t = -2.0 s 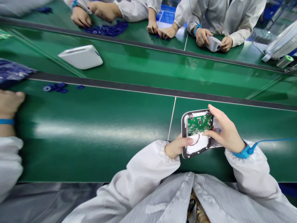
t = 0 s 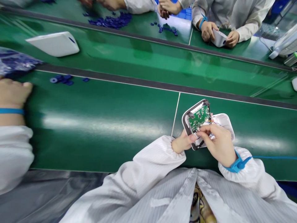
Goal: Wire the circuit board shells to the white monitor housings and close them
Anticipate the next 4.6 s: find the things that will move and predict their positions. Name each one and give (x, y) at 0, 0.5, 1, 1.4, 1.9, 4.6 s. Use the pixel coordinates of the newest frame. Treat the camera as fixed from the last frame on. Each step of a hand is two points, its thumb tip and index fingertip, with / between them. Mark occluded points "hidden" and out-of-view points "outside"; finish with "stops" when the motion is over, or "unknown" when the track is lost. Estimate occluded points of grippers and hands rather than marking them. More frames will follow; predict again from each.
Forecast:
white display panel with green circuit board: (197, 123) (196, 123) (196, 122) (196, 123) (196, 123) (205, 132)
left hand: (195, 135)/(207, 120) (196, 135)/(208, 119) (198, 137)/(209, 122) (197, 137)/(209, 121) (197, 136)/(210, 120) (203, 139)/(212, 128)
right hand: (199, 131)/(198, 133) (200, 130)/(200, 134) (199, 131)/(200, 136) (200, 131)/(200, 135) (199, 132)/(199, 135) (205, 131)/(203, 119)

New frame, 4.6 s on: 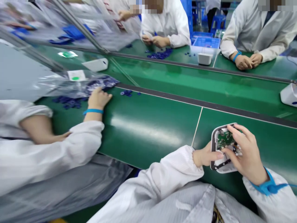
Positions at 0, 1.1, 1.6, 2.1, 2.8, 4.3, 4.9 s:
white display panel with green circuit board: (226, 147) (232, 130) (236, 135) (232, 136) (222, 133) hidden hidden
left hand: (224, 154)/(233, 144) (233, 159)/(227, 125) (226, 159)/(230, 129) (224, 163)/(228, 128) (220, 153)/(225, 126) unknown
right hand: (225, 146)/(225, 134) (240, 136)/(249, 120) (234, 137)/(228, 133) unknown

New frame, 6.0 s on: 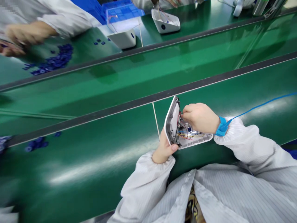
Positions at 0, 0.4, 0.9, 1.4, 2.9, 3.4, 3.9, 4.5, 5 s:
white display panel with green circuit board: (173, 122) (173, 122) (169, 123) (167, 123) (176, 121) (177, 121) (177, 121) (181, 120) (181, 122)
left hand: (173, 147)/(172, 122) (173, 148)/(173, 122) (170, 147)/(171, 122) (169, 148)/(172, 123) (178, 148)/(178, 116) (179, 149)/(178, 115) (179, 148)/(178, 115) (183, 148)/(179, 115) (183, 149)/(179, 115)
right hand: (186, 119)/(187, 121) (186, 118)/(186, 121) (185, 118)/(185, 121) (184, 118)/(185, 121) (182, 118)/(186, 120) (182, 140)/(188, 137) (186, 132)/(186, 130) (191, 124)/(185, 127) (186, 125)/(188, 127)

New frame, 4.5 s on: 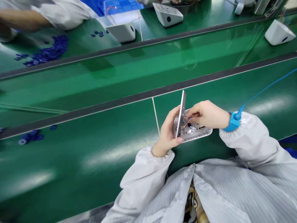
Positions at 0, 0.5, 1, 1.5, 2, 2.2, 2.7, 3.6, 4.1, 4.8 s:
white display panel with green circuit board: (181, 115) (181, 116) (181, 117) (181, 117) (181, 117) (181, 117) (182, 117) (185, 118) (193, 123) (195, 114)
white monitor housing with wires: (194, 129) (194, 129) (194, 129) (194, 129) (194, 129) (194, 129) (194, 129) (194, 129) (208, 131) (197, 124)
right hand: (190, 120)/(185, 123) (186, 120)/(188, 122) (192, 116)/(189, 118) (190, 124)/(185, 125) (188, 122)/(188, 126) (189, 124)/(187, 129) (190, 121)/(189, 127) (190, 113)/(190, 116) (197, 116)/(191, 115) (207, 106)/(203, 110)

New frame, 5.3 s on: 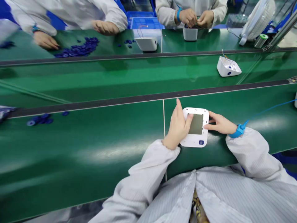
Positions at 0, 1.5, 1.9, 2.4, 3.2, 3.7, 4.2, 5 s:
white display panel with green circuit board: (195, 126) (190, 130) (188, 128) (192, 123) (190, 128) (188, 125) (195, 129) (209, 66)
white monitor housing with wires: (195, 131) (195, 134) (194, 133) (197, 127) (196, 132) (194, 129) (198, 120) (209, 74)
left hand: (193, 118)/(180, 102) (209, 142)/(202, 114) (211, 142)/(202, 113) (212, 144)/(203, 112) (210, 141)/(202, 114) (209, 139)/(202, 114) (205, 138)/(208, 120) (190, 117)/(187, 106)
right hand: (204, 127)/(199, 111) (199, 135)/(190, 115) (198, 136)/(189, 116) (194, 141)/(189, 118) (191, 126)/(185, 108) (186, 110)/(184, 94) (214, 128)/(216, 104) (221, 64)/(223, 64)

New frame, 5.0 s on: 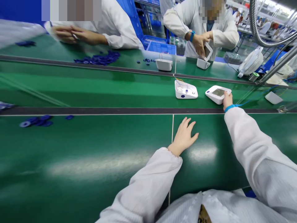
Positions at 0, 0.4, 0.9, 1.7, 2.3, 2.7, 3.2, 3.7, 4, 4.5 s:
white display panel with green circuit board: (219, 92) (184, 87) stops
white monitor housing with wires: (218, 98) (185, 92) stops
white monitor housing with wires: (186, 90) (186, 90) (183, 94) (255, 122) (254, 119) stops
right hand: (225, 91)/(226, 90) (203, 103)/(204, 94) (188, 103)/(188, 105) (251, 129)/(252, 131) (236, 121)/(237, 118) (192, 119)/(190, 120) stops

